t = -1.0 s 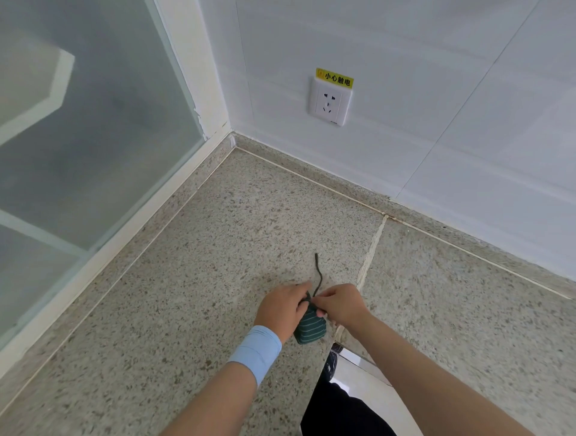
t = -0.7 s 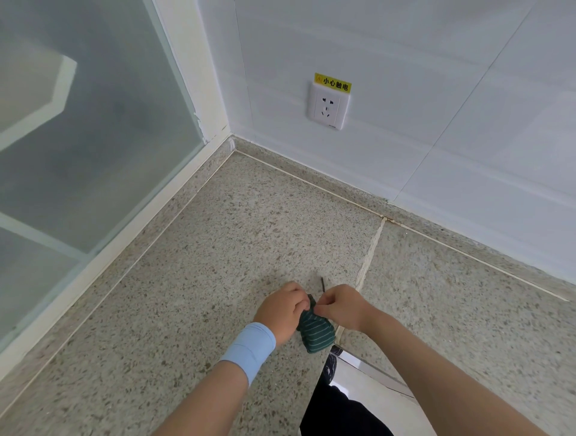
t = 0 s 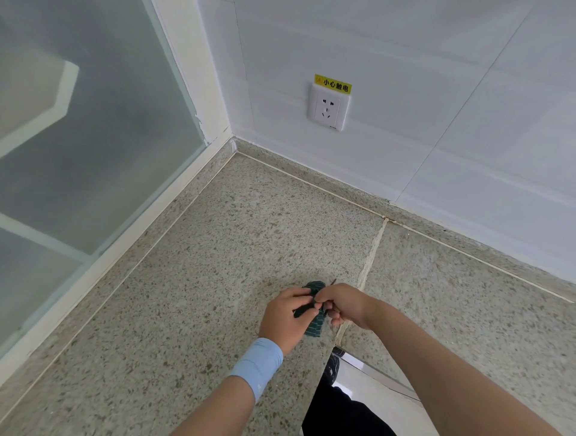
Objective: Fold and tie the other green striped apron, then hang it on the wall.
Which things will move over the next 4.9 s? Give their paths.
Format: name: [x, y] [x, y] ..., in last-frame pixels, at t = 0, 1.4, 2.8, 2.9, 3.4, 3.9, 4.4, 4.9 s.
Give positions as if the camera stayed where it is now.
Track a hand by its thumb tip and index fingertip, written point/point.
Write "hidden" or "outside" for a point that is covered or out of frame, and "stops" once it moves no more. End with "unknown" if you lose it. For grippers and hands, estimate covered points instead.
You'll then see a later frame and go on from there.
green striped apron: [315, 308] [304, 300] [306, 294] [308, 292] [317, 293] [319, 297] [323, 293] [323, 301]
left hand: [315, 308]/[316, 298] [296, 298]/[281, 312] [306, 286]/[309, 288] [310, 290]/[312, 290] [320, 281]/[316, 293] [327, 292]/[318, 296] [319, 287]/[323, 290] [320, 286]/[317, 299]
right hand: [317, 304]/[317, 310] [322, 292]/[319, 297] [308, 277]/[316, 287] [305, 278]/[315, 288] [337, 293]/[335, 304] [325, 274]/[329, 276] [329, 299]/[329, 297] [323, 301]/[322, 301]

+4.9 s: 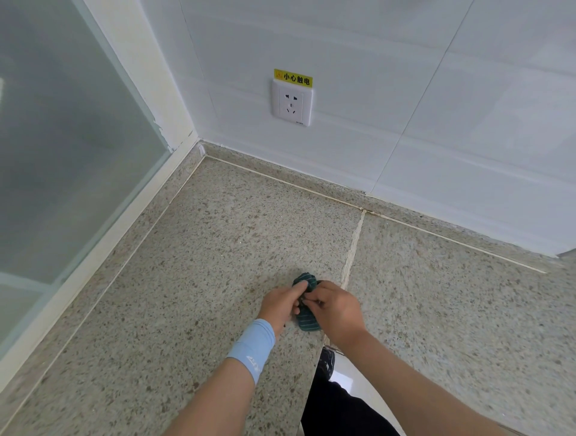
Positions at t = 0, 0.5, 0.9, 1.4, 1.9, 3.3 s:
green striped apron: [307, 302] [303, 296] [303, 283] [298, 290] [293, 279] outside
left hand: [302, 288]/[301, 301] [290, 293]/[296, 298] [279, 288]/[291, 288] [275, 289]/[281, 290] [286, 274]/[281, 272] unknown
right hand: [307, 302]/[306, 302] [314, 295]/[326, 311] [303, 285]/[315, 303] [309, 284]/[307, 295] [301, 285]/[304, 278] unknown

